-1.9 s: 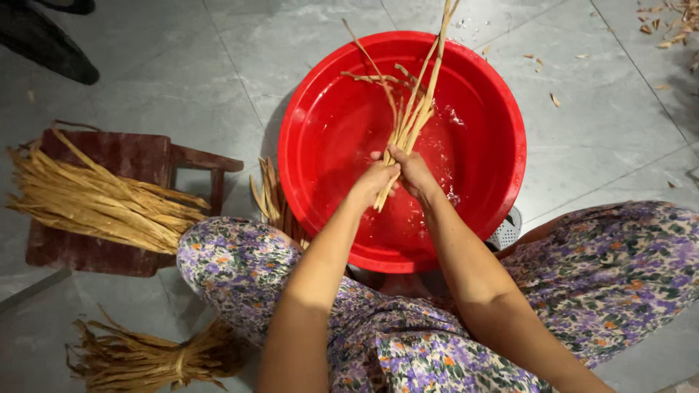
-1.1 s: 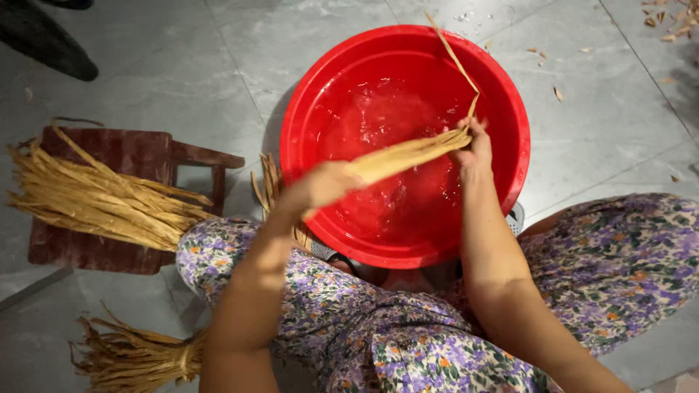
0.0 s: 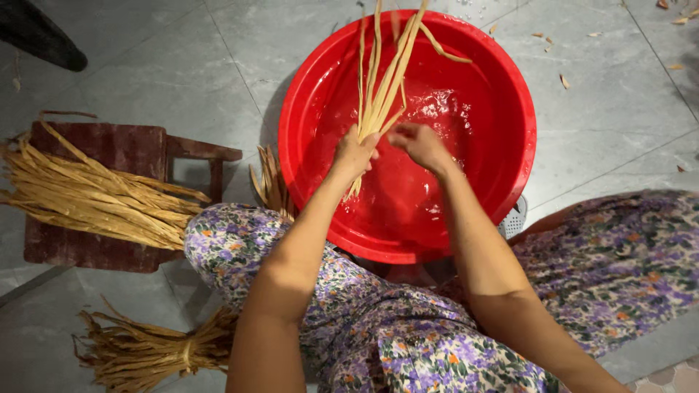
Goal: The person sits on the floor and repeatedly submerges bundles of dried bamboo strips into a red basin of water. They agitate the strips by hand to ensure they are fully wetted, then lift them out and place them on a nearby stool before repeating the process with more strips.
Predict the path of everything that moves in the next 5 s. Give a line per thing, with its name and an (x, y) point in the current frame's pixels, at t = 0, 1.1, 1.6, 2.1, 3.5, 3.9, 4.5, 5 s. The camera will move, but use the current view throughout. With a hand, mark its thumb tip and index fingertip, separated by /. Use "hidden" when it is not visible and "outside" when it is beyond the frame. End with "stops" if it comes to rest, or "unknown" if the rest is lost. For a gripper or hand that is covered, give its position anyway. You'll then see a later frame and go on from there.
small bunch of bamboo strips: (380, 98) (376, 98) (375, 99) (386, 104) (402, 139) (412, 156) (373, 124) (420, 174)
left hand: (376, 137)/(368, 137) (374, 138)/(363, 136) (373, 139)/(365, 142) (376, 149)/(375, 145) (359, 180)/(363, 183) (396, 200)/(391, 209) (360, 164)/(369, 168) (387, 201)/(394, 187)
right hand: (390, 138)/(396, 128) (502, 367)/(495, 364) (503, 390)/(484, 387) (542, 302)/(522, 305) (465, 123)/(437, 123) (406, 137)/(400, 138) (401, 126)/(377, 133) (462, 129)/(454, 128)

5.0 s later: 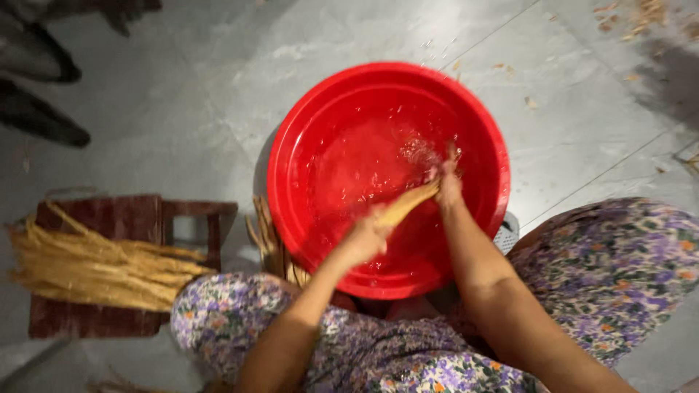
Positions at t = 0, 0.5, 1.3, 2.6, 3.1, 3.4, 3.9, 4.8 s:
small bunch of bamboo strips: (413, 199) (405, 186) (389, 169) (412, 155) (387, 123) (380, 97) (331, 92) (298, 94)
left hand: (383, 230)/(388, 215) (401, 222)/(399, 226) (379, 215)/(377, 219) (422, 202)/(423, 205) (386, 161)/(398, 164) (387, 153)/(400, 142) (350, 116)/(356, 106) (321, 104)/(319, 92)
right hand: (446, 151)/(440, 150) (399, 164)/(389, 170) (406, 190)/(402, 193) (402, 108)/(391, 114) (389, 98)/(377, 112) (385, 90)/(369, 100) (360, 133)/(362, 136) (367, 130)/(363, 134)

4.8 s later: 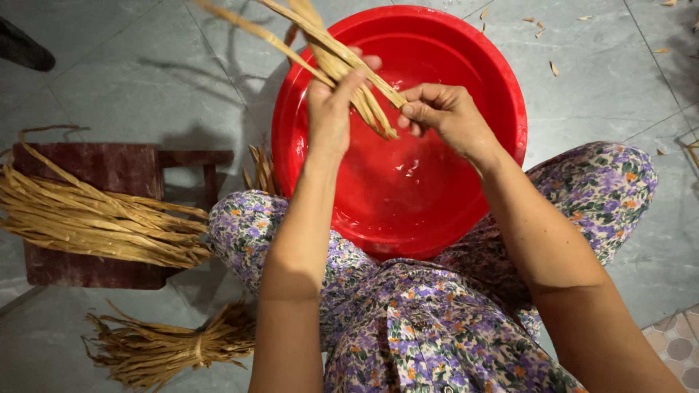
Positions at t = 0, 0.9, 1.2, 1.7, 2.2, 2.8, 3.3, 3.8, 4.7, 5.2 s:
small bunch of bamboo strips: (333, 55) (363, 59) (379, 64) (378, 70) (370, 72) (383, 72) (390, 71) (378, 76) (387, 74) (405, 77)
left hand: (357, 69)/(355, 54) (388, 84)/(387, 72) (404, 101)/(398, 89) (387, 122)/(386, 117) (376, 126)/(376, 120) (395, 112)/(394, 104) (395, 122)/(396, 118) (379, 120)/(381, 114) (376, 100)/(396, 110) (374, 96)/(387, 100)
right hand: (407, 106)/(400, 108) (399, 110)/(398, 107) (410, 91)/(412, 98) (513, 8)/(502, 21) outside/(529, 7) (427, 69)/(419, 75) (487, 28)/(481, 35) (436, 69)/(422, 64) (449, 52)/(433, 62) (409, 81)/(410, 83)

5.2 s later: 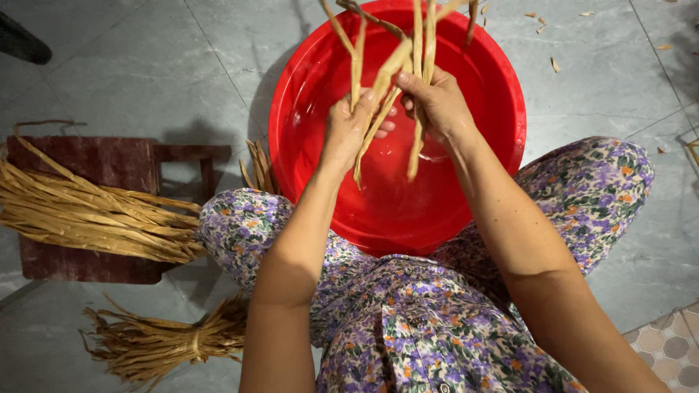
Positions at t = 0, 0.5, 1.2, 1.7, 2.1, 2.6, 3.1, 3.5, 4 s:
small bunch of bamboo strips: (399, 71) (402, 74) (428, 73) (409, 73) (463, 64) (464, 60) (465, 62) (423, 71) (391, 83)
left hand: (368, 90)/(381, 94) (389, 107)/(391, 106) (399, 116)/(397, 117) (393, 113)/(401, 113) (411, 133)/(421, 142) (395, 132)/(403, 142) (380, 112)/(394, 119) (384, 101)/(396, 99) (364, 81)/(381, 66)
right hand: (402, 75)/(404, 77) (393, 85)/(394, 79) (461, 28)/(447, 37) (404, 76)/(403, 83) (484, 22)/(483, 43) (476, 29)/(468, 32) (492, 28)/(471, 24) (421, 73)/(410, 76) (382, 111)/(377, 103)

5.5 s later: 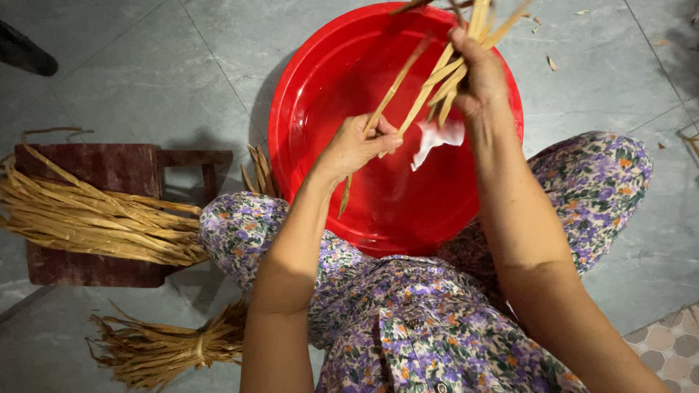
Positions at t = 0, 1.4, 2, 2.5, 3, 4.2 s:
small bunch of bamboo strips: (453, 66) (427, 63) (396, 78) (347, 70) (323, 72) (372, 97)
left hand: (397, 137)/(393, 137) (389, 105)/(401, 111) (398, 114)/(405, 108) (366, 89)/(365, 74) (351, 92)/(343, 72) (388, 133)/(376, 123)
right hand: (457, 31)/(451, 31) (409, 70)/(404, 65) (388, 86)/(373, 87) (401, 125)/(376, 141) (394, 133)/(370, 145) (396, 143)/(392, 141)

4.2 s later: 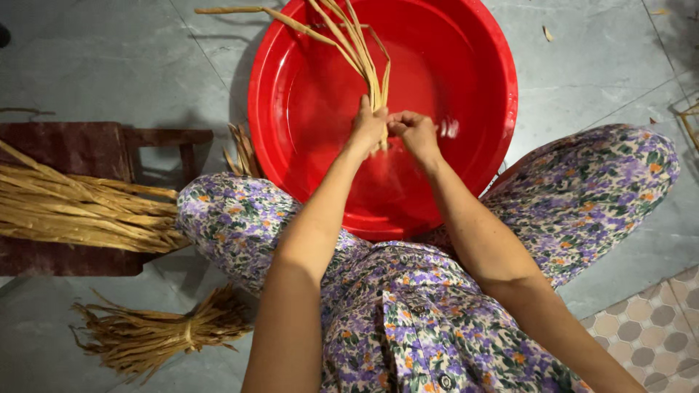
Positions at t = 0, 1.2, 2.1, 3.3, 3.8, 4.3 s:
small bunch of bamboo strips: (366, 68) (399, 94) (388, 63) hidden (54, 180) (85, 192)
left hand: (383, 108)/(370, 97) (357, 153)/(350, 146) (355, 107)/(345, 103) unknown
right hand: (391, 120)/(388, 117) (397, 125)/(402, 110) (450, 30)/(442, 31) (422, 68)/(410, 68) (408, 74)/(399, 72) (405, 77)/(395, 74)

